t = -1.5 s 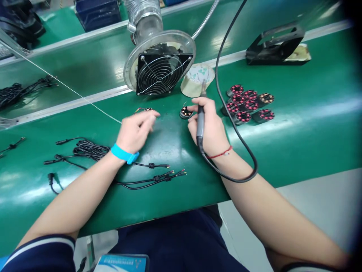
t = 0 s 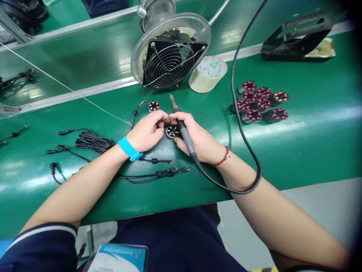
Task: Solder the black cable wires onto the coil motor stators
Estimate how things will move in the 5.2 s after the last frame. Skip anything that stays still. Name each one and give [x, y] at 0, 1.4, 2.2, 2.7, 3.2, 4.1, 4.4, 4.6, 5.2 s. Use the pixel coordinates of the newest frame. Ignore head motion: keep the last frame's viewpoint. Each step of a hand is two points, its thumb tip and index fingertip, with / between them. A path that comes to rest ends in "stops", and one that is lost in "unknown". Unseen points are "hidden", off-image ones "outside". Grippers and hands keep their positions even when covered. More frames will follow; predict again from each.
soldering iron: [183, 130] [189, 129] [184, 130] [186, 130] [182, 132] [182, 134] [190, 130] [196, 127] [206, 126]
copper coil motor stator: [173, 131] [177, 130] [174, 131] [176, 131] [174, 132] [173, 133] [180, 129] [180, 128] [183, 128]
thin silver solder wire: [90, 102] [98, 103] [95, 103] [109, 83] [101, 97] [97, 104] [99, 95] [105, 85] [98, 100]
left hand: [160, 130]/[169, 126] [166, 136]/[167, 132] [168, 130]/[163, 132] [168, 134]/[166, 136] [164, 122]/[163, 125] [167, 125]/[161, 132] [162, 160]/[161, 154] [163, 148]/[159, 149] [174, 137]/[166, 138]
right hand: [177, 139]/[171, 118] [176, 139]/[175, 117] [167, 136]/[171, 117] [168, 136]/[172, 117] [172, 139]/[169, 118] [175, 138]/[168, 120] [187, 137]/[175, 115] [188, 132]/[179, 113] [179, 128]/[183, 106]

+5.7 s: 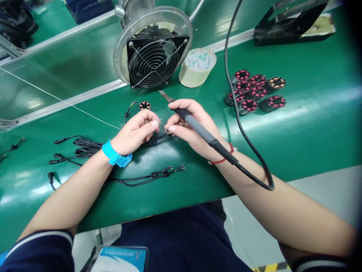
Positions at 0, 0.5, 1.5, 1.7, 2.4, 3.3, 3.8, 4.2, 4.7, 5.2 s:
soldering iron: [194, 125] [192, 126] [219, 130] [225, 122] [220, 128] [210, 134] [180, 132] [181, 130] [179, 133] [186, 127]
thin silver solder wire: [82, 111] [85, 112] [88, 111] [92, 113] [96, 116] [96, 116] [94, 116] [88, 112] [87, 109] [88, 102]
left hand: [162, 125]/[157, 128] [166, 131]/[160, 136] [153, 132]/[154, 134] [153, 132]/[154, 134] [153, 131]/[154, 134] [152, 131]/[154, 132] [152, 131]/[153, 133] [153, 127]/[155, 125] [155, 127]/[152, 126] [159, 130]/[157, 131]
right hand: [166, 129]/[170, 108] [163, 130]/[170, 108] [181, 117]/[182, 107] [188, 117]/[190, 119] [185, 123]/[186, 127] [172, 126]/[171, 113] [165, 130]/[158, 115] [169, 128]/[160, 112] [164, 130]/[158, 115] [163, 130]/[163, 110]

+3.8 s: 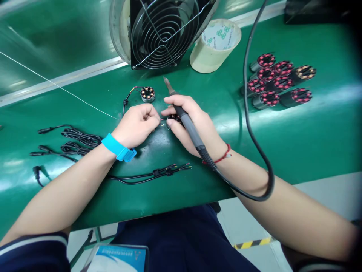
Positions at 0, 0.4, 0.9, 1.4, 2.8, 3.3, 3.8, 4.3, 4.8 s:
soldering iron: [188, 125] [189, 122] [187, 126] [197, 120] [258, 127] [255, 129] [257, 127] [228, 131] [183, 126]
thin silver solder wire: [82, 100] [74, 96] [72, 90] [72, 81] [91, 97] [91, 99] [93, 98] [91, 97] [83, 89]
left hand: [154, 122]/[156, 125] [156, 118]/[159, 115] [158, 119]/[156, 117] [163, 122]/[161, 123] [156, 124]/[157, 127] [156, 124]/[157, 126] [157, 123]/[158, 126] [157, 123]/[159, 125] [159, 121]/[160, 123]
right hand: [169, 122]/[163, 103] [175, 120]/[167, 99] [170, 122]/[164, 103] [168, 122]/[170, 97] [208, 119]/[205, 124] [206, 119]/[201, 127] [209, 117]/[203, 121] [184, 113]/[180, 92] [174, 120]/[163, 104]

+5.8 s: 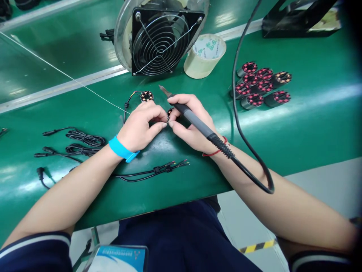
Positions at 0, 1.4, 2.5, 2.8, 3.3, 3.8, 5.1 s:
soldering iron: [195, 121] [193, 122] [231, 121] [231, 122] [229, 115] [199, 124] [183, 126]
thin silver solder wire: [88, 89] [91, 92] [99, 98] [100, 99] [99, 98] [97, 96] [82, 105]
left hand: [162, 123]/[164, 125] [157, 124]/[158, 125] [159, 124]/[158, 125] [162, 122]/[158, 125] [158, 123]/[158, 124] [158, 121]/[158, 123] [157, 121]/[155, 124]
right hand: [171, 123]/[169, 104] [168, 121]/[167, 105] [200, 115]/[195, 119] [199, 117]/[196, 121] [195, 111]/[191, 105] [175, 117]/[171, 105] [172, 125]/[163, 106]

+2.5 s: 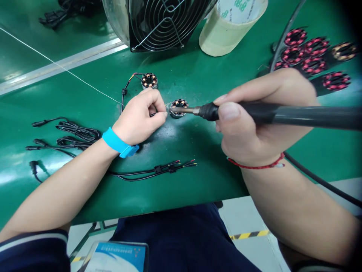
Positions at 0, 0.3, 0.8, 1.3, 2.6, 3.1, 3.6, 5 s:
soldering iron: [274, 115] [273, 116] [270, 105] [214, 118] [191, 118] [188, 121] [187, 122] [213, 106]
copper coil motor stator: [179, 108] [179, 108] [179, 108] [178, 109] [178, 110] [175, 115] [173, 118] hidden
thin silver solder wire: [85, 82] [85, 82] [85, 82] [81, 79] [63, 91] [61, 96] [54, 92] [26, 9]
left hand: [162, 115]/[160, 117] [165, 113]/[160, 116] [161, 114]/[161, 115] [161, 112]/[161, 114] [159, 112]/[156, 115] [164, 111]/[156, 117] [161, 113]/[159, 119] outside
right hand: [222, 105]/[211, 111] [219, 107]/[213, 113] [213, 99]/[208, 90] [183, 107]/[178, 90] [178, 117]/[167, 92] [174, 122]/[163, 98] [173, 116]/[162, 99] [199, 93]/[191, 76]

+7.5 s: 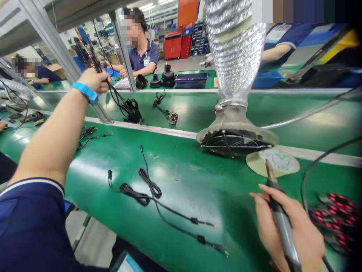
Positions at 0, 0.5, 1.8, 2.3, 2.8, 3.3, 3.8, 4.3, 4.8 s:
soldering iron: [281, 219] [287, 240] [306, 231] [305, 228] [303, 228] [309, 234] [291, 223] [264, 216] [249, 212]
bunch of black cables: [122, 102] hidden [150, 182] [151, 178] [159, 166] [164, 164] [160, 160] [164, 160] [166, 161]
thin silver solder wire: hidden hidden [117, 133] [124, 128] [141, 131] [151, 148] [165, 142] stops
right hand: [252, 198]/[253, 189] [258, 205]/[257, 191] [273, 205]/[279, 189] [273, 202]/[278, 187] [273, 202]/[277, 187] [279, 203]/[278, 189] [265, 196]/[263, 182] [235, 205]/[246, 187] [223, 197]/[233, 184]

